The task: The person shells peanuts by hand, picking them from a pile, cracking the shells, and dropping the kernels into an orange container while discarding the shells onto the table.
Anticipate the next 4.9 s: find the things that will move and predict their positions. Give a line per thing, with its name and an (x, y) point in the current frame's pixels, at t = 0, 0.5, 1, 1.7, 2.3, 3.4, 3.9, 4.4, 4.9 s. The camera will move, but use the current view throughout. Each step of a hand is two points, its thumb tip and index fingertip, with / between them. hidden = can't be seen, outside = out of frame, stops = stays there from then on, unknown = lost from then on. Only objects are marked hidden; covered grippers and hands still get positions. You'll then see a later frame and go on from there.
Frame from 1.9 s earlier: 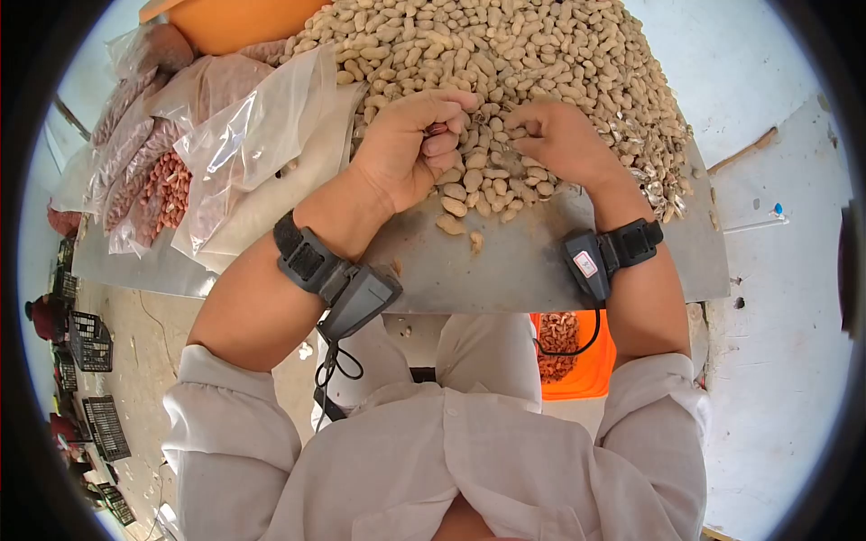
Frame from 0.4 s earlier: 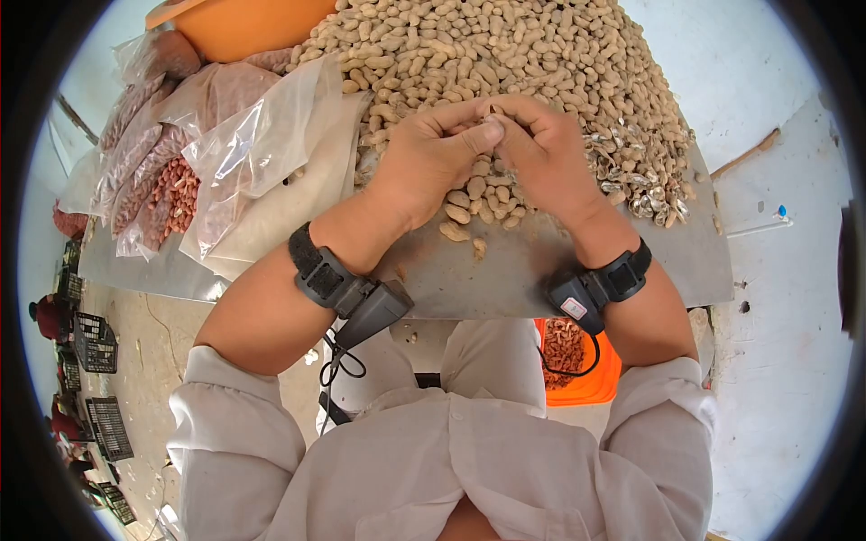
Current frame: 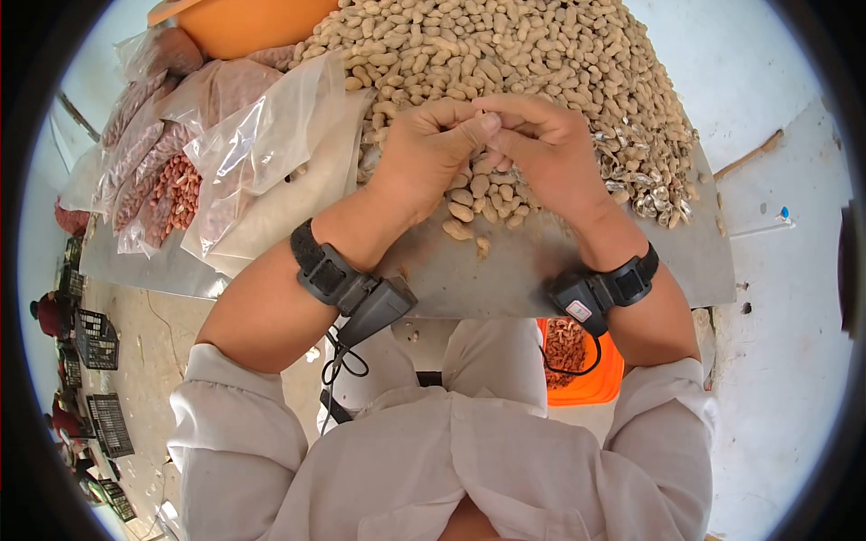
handful of red peanut kernels: hidden hidden (465, 143) (427, 123) (439, 137) hidden hidden hidden (438, 119)
peanut pod: hidden hidden hidden hidden hidden (503, 122) (489, 120) (486, 110) (486, 111)
left hand: (493, 116)/(503, 121) (461, 99)/(484, 109) (465, 117)/(475, 130) (438, 95)/(463, 96) (451, 100)/(478, 117) (449, 95)/(471, 104) (476, 111)/(492, 118) (480, 114)/(486, 110) (479, 112)/(483, 109)
right hand: (492, 132)/(479, 109) (499, 119)/(491, 95) (496, 126)/(483, 102) (509, 216)/(498, 205) (490, 171)/(485, 162) (512, 137)/(499, 121) (519, 115)/(502, 89) (496, 122)/(490, 108) (496, 126)/(490, 114)

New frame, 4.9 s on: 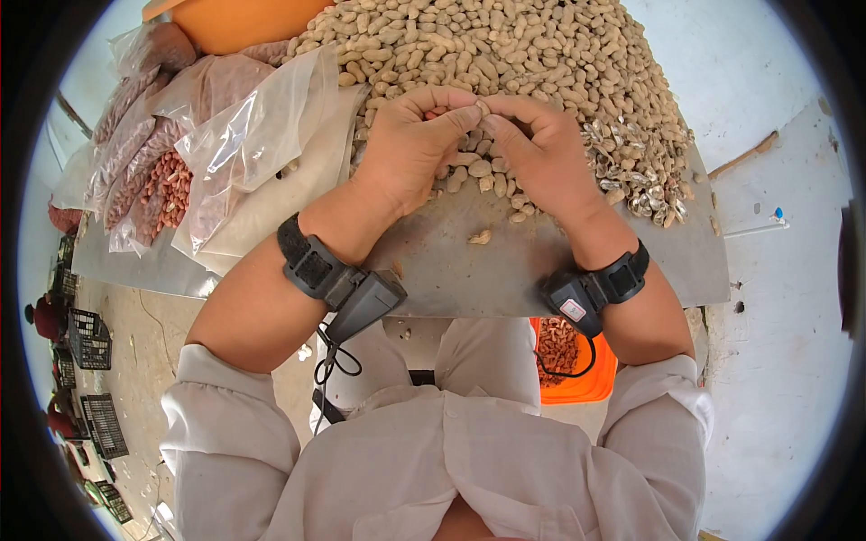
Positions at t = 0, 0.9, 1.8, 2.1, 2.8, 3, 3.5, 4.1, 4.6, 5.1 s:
handful of red peanut kernels: (433, 115) (443, 121) (434, 112) (438, 117) (448, 129) (448, 133) (443, 132) (450, 118) (442, 119) (439, 122)
left hand: (475, 109)/(479, 105) (474, 119)/(476, 118) (466, 108)/(467, 103) (469, 99)/(471, 112) (452, 106)/(458, 114) (459, 106)/(466, 117) (456, 105)/(478, 107) (485, 118)/(488, 107) (484, 112)/(488, 109) (476, 116)/(481, 115)
right hand: (492, 123)/(486, 111) (494, 132)/(484, 123) (492, 109)/(472, 110) (486, 110)/(473, 109) (478, 122)/(471, 101) (484, 118)/(479, 100) (645, 91)/(641, 65) (507, 114)/(503, 97) (500, 120)/(494, 108) (492, 131)/(489, 124)

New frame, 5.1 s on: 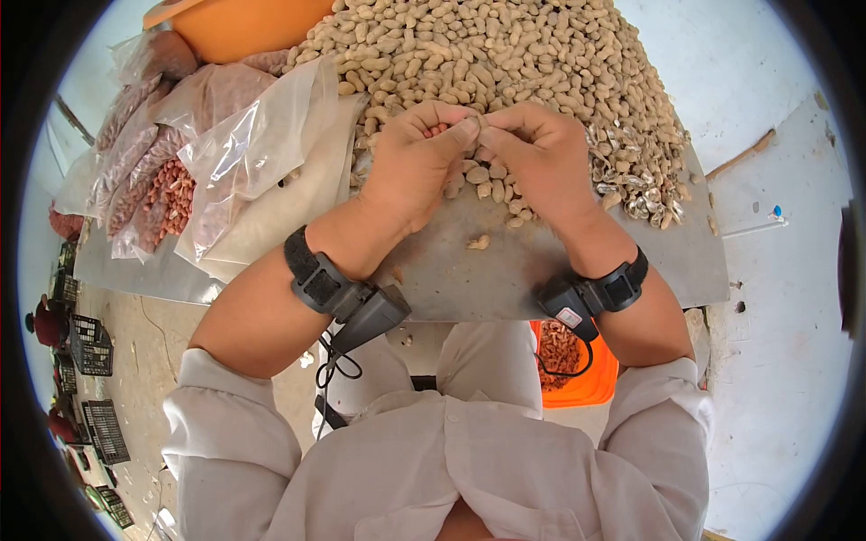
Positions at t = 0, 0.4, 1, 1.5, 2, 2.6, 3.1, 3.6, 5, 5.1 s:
handful of red peanut kernels: (436, 130) (434, 128) (440, 136) (445, 142) (455, 146) hidden hidden hidden hidden hidden
peanut pod: (478, 122) (479, 120) (484, 115) (468, 129) (480, 123) (642, 95) hidden hidden hidden hidden
left hand: (472, 124)/(476, 122) (468, 119)/(471, 120) (466, 119)/(473, 114) (454, 116)/(456, 133) (462, 123)/(471, 134) (470, 113)/(488, 127) (446, 84)/(424, 90) (327, 54)/(305, 58) (458, 177)/(468, 172) (462, 176)/(469, 171)
right hand: (488, 137)/(485, 131) (490, 124)/(480, 121) (501, 114)/(487, 96) (486, 135)/(477, 115) (494, 127)/(483, 109) (638, 92)/(628, 75) (608, 90)/(605, 75) (603, 91)/(601, 75) (534, 166)/(520, 152) (528, 176)/(511, 158)

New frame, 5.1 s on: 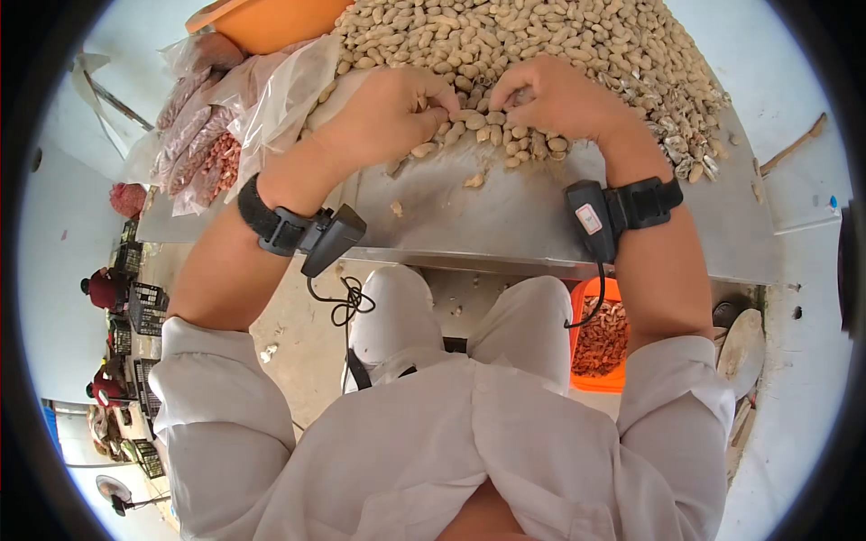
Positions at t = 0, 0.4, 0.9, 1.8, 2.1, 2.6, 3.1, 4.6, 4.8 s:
peanut pod: hidden (492, 114) (463, 67) (459, 77) (461, 78) (455, 73) (458, 64) hidden hidden
left hand: (440, 116)/(449, 111) (467, 81)/(474, 73) (455, 77)/(465, 66) (460, 79)/(462, 89) (453, 68)/(460, 83) (449, 64)/(451, 81) (443, 59)/(452, 74) (442, 64)/(464, 63) (443, 65)/(465, 66)
right hand: (516, 115)/(500, 101) (502, 118)/(493, 105) (477, 59)/(462, 51) (455, 89)/(447, 73) (456, 86)/(450, 71) (455, 83)/(448, 66) (465, 71)/(455, 57) (549, 75)/(550, 66) (531, 109)/(523, 100)

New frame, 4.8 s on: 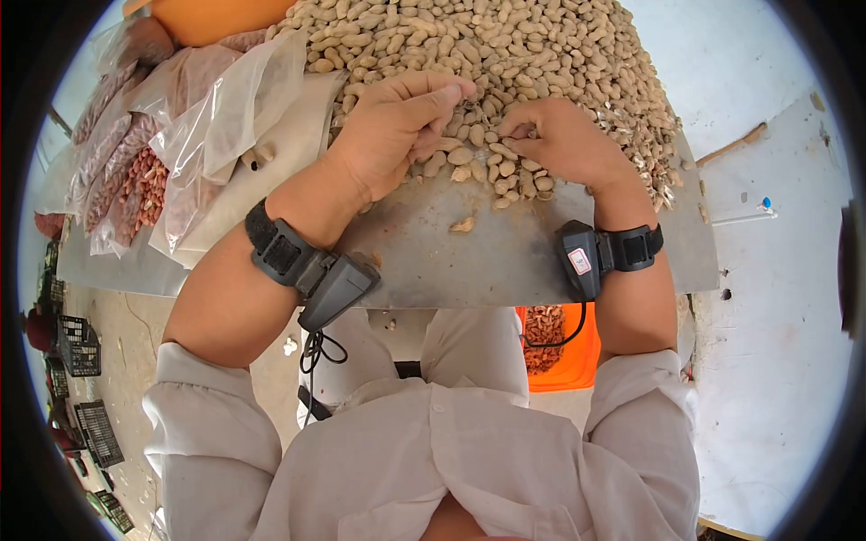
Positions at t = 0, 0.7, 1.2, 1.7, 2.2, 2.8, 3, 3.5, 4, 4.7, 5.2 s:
left hand: (454, 91)/(473, 93) (469, 99)/(475, 92) (465, 96)/(468, 85) (460, 102)/(459, 100) (459, 96)/(468, 92) (439, 84)/(460, 96) (434, 80)/(461, 91) (426, 74)/(451, 83) (464, 99)/(471, 92) (482, 105)/(488, 110) (475, 121)/(478, 128)
right hand: (522, 143)/(512, 132) (490, 105)/(488, 90) (482, 102)/(473, 97) (477, 110)/(470, 102) (491, 89)/(472, 94) (474, 105)/(471, 90) (521, 74)/(525, 65) (542, 157)/(530, 142) (506, 105)/(501, 92) (489, 107)/(478, 93) (471, 120)/(459, 98)

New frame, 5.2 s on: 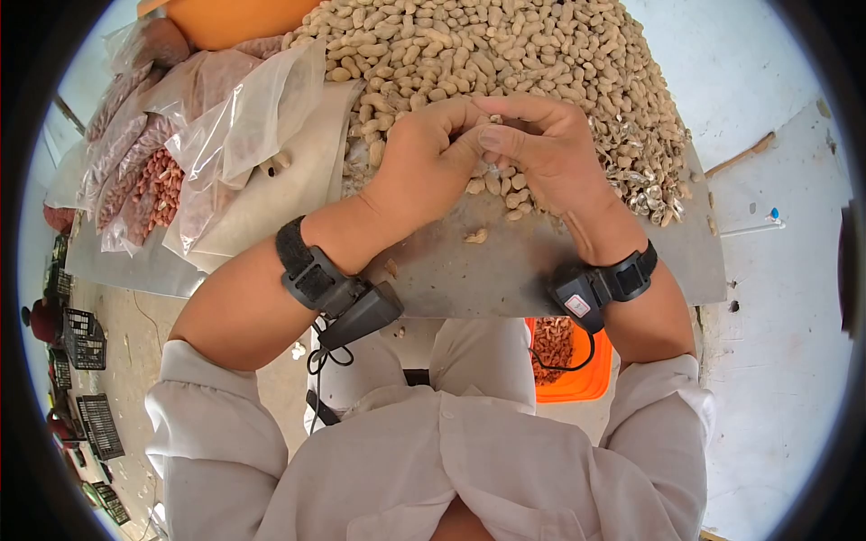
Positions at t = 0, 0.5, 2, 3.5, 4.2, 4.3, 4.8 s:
peanut pod: hidden hidden hidden (497, 131) (492, 99) (495, 98) (493, 106)
left hand: (491, 135)/(493, 142) (476, 101)/(494, 118) (456, 97)/(485, 105) (496, 143)/(490, 137) (484, 112)/(492, 120) (484, 110)/(492, 118) (478, 103)/(482, 128)
right hand: (487, 135)/(475, 112) (497, 119)/(489, 98) (527, 167)/(532, 160) (501, 120)/(495, 119) (509, 102)/(495, 100) (508, 105)/(496, 98) (492, 127)/(493, 113)

